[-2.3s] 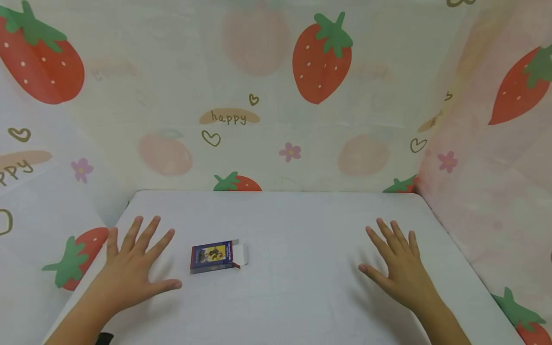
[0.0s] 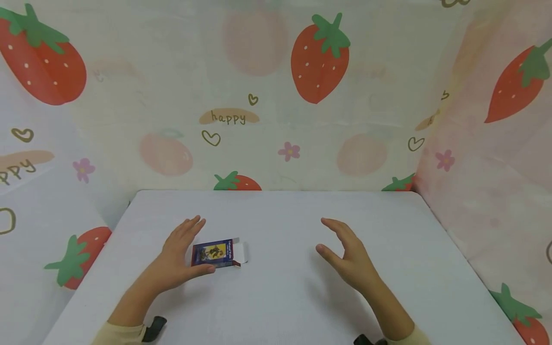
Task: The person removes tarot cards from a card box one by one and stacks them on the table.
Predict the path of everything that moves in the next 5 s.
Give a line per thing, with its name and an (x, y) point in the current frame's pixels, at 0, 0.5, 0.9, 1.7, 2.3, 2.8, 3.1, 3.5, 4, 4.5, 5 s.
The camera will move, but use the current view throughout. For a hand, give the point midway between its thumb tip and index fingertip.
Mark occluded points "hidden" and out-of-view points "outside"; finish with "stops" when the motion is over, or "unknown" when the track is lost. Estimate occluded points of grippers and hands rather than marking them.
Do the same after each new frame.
blue tarot card box: (213, 254) (213, 254) (213, 254) (213, 253) (213, 255) (221, 252) (226, 252) (235, 254) (254, 260) (259, 260) (262, 259)
left hand: (212, 239) (216, 239) (216, 241) (210, 248) (209, 248) (217, 248) (222, 248) (230, 250) (246, 256) (250, 256) (254, 256)
right hand: (313, 229) (299, 231) (292, 233) (275, 236) (272, 237) (279, 239) (282, 238) (283, 241) (284, 246) (283, 249) (281, 250)

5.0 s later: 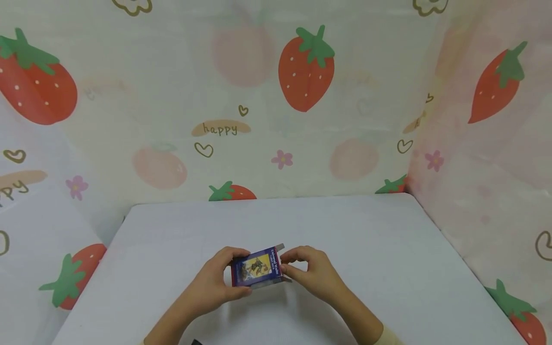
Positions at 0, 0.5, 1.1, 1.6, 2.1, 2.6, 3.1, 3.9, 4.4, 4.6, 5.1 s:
card with colorful illustration: hidden hidden hidden (288, 255) (291, 255) (292, 253) (297, 249) (305, 243) (309, 233) (310, 228) (307, 223)
right hand: (276, 257) (280, 256) (283, 253) (287, 251) (291, 247) (298, 240) (305, 234) (313, 224) (315, 212) (314, 208) (308, 203)

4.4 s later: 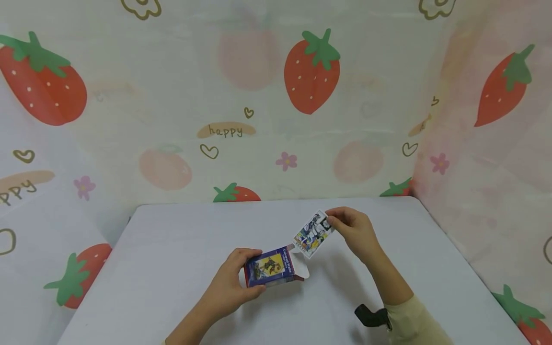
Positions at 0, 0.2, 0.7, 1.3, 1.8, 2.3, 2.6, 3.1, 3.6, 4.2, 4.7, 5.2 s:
right hand: (320, 214) (319, 210) (312, 205) (313, 207) (312, 210) (310, 214) (308, 215) (308, 218) (307, 219) (308, 215) (307, 216) (307, 227)

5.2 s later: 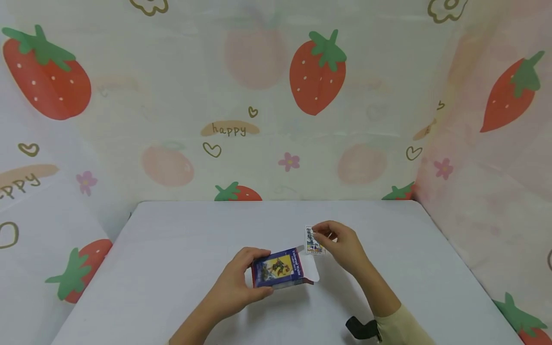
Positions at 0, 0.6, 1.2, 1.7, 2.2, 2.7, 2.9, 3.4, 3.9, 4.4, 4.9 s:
right hand: (308, 228) (304, 242) (295, 250) (293, 251) (291, 253) (290, 257) (290, 258) (289, 258) (290, 257) (292, 253) (295, 250)

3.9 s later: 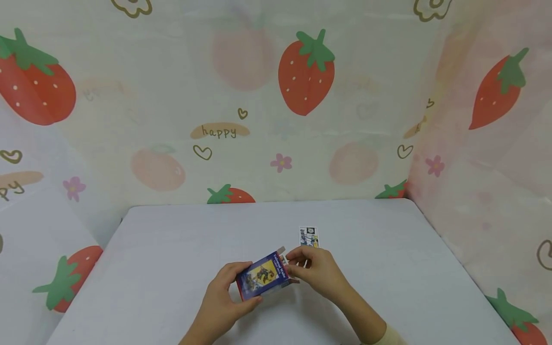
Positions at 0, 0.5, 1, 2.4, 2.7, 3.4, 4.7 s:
white card with text and yellow stripe: (284, 260) (287, 262) (289, 262) (297, 252) (299, 248) (306, 234) (308, 235)
right hand: (282, 259) (285, 255) (287, 251) (305, 231) (307, 225) (310, 213) (305, 213)

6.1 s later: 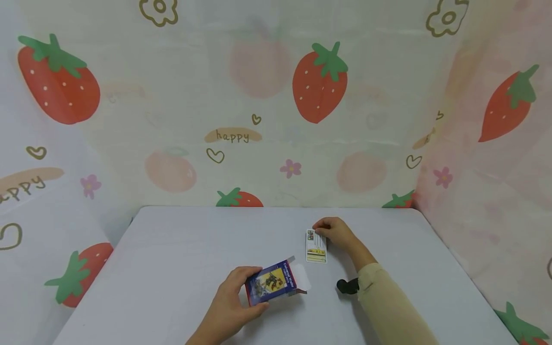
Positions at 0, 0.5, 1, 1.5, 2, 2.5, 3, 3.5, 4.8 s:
right hand: (309, 226) (309, 227) (308, 228) (310, 223) (310, 221) (310, 227) (309, 236) (305, 248) (292, 268)

